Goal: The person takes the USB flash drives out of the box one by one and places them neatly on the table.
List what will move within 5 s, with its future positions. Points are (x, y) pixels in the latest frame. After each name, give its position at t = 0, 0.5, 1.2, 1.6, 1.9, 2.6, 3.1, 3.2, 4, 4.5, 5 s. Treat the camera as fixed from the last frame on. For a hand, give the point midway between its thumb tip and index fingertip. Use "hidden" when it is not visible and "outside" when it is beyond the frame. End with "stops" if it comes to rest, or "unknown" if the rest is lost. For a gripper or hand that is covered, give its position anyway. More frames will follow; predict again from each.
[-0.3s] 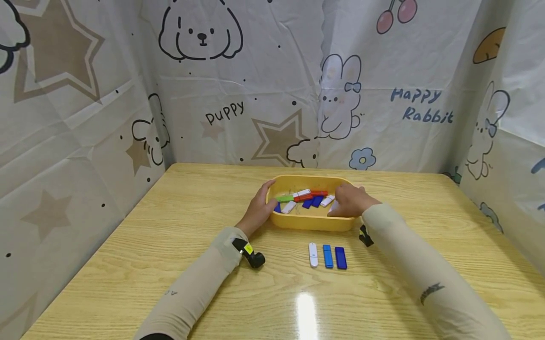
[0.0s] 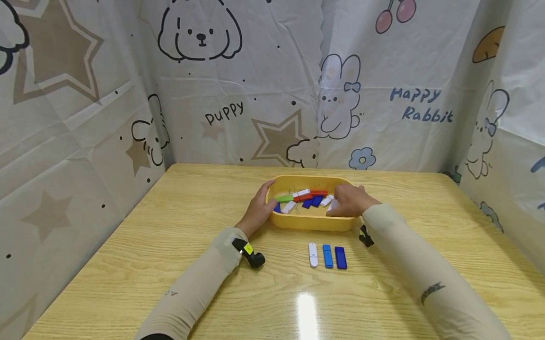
white USB flash drive: (333, 205) (330, 197) (333, 199) (339, 214) (347, 227) (356, 248) (355, 257) stops
right hand: (323, 206) (320, 199) (324, 201) (331, 215) (337, 226) (346, 246) (346, 255) stops

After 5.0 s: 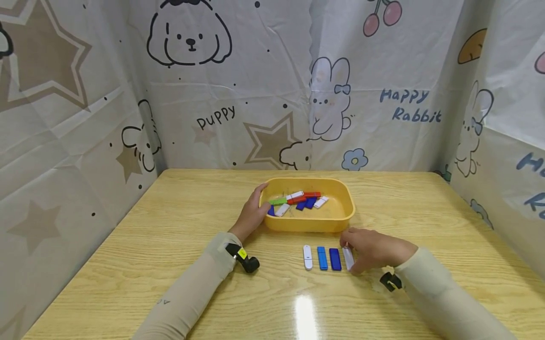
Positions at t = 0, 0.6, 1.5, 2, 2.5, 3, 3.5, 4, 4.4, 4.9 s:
right hand: (337, 257) (333, 249) (313, 218) (301, 214) (298, 215) (297, 217) (298, 216) (300, 216) stops

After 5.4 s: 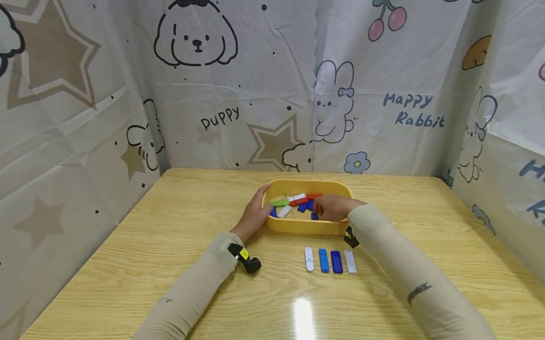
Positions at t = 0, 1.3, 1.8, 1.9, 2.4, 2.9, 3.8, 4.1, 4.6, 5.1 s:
rounded blue USB flash drive: (315, 216) (314, 208) (306, 227) (304, 230) (296, 244) (295, 254) (296, 258) stops
right hand: (308, 217) (307, 210) (299, 227) (297, 230) (290, 244) (288, 253) (290, 256) (290, 256) (289, 254) (293, 226)

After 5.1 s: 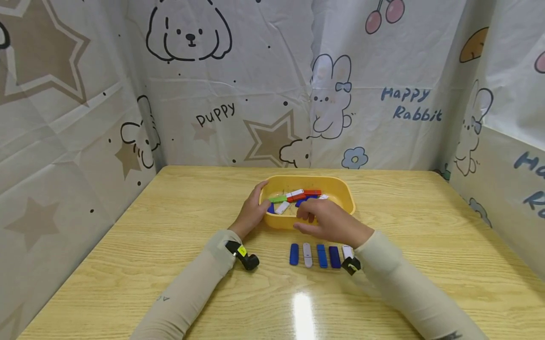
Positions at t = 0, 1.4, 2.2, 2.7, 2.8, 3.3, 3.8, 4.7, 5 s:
right hand: (291, 223) (311, 203) (310, 208) (310, 208) (310, 208) (308, 209) (309, 207) (311, 202) (307, 202)

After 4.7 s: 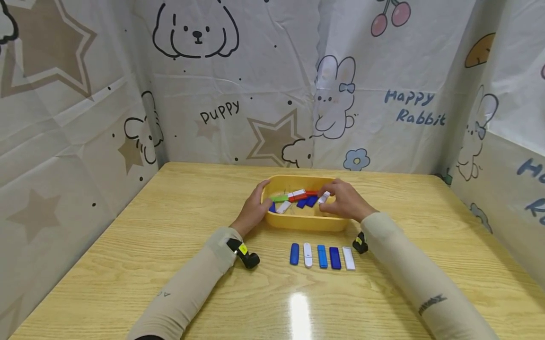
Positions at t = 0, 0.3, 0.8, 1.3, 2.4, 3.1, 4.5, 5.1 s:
white USB flash drive with cap: (324, 197) (320, 198) (306, 210) (295, 223) (282, 252) stops
right hand: (312, 202) (309, 202) (295, 214) (285, 225) (274, 252) (274, 257) (272, 251) (273, 226)

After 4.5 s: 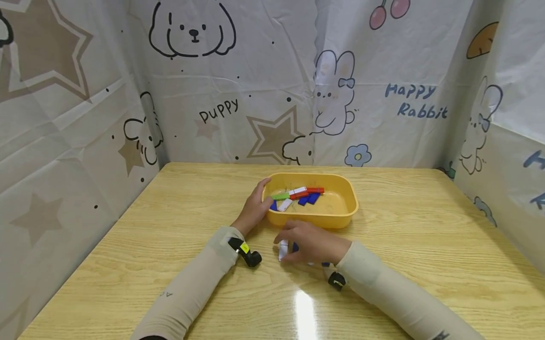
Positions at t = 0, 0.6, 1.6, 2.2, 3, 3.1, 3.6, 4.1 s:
right hand: (273, 250) (273, 224) (272, 202) (274, 203) stops

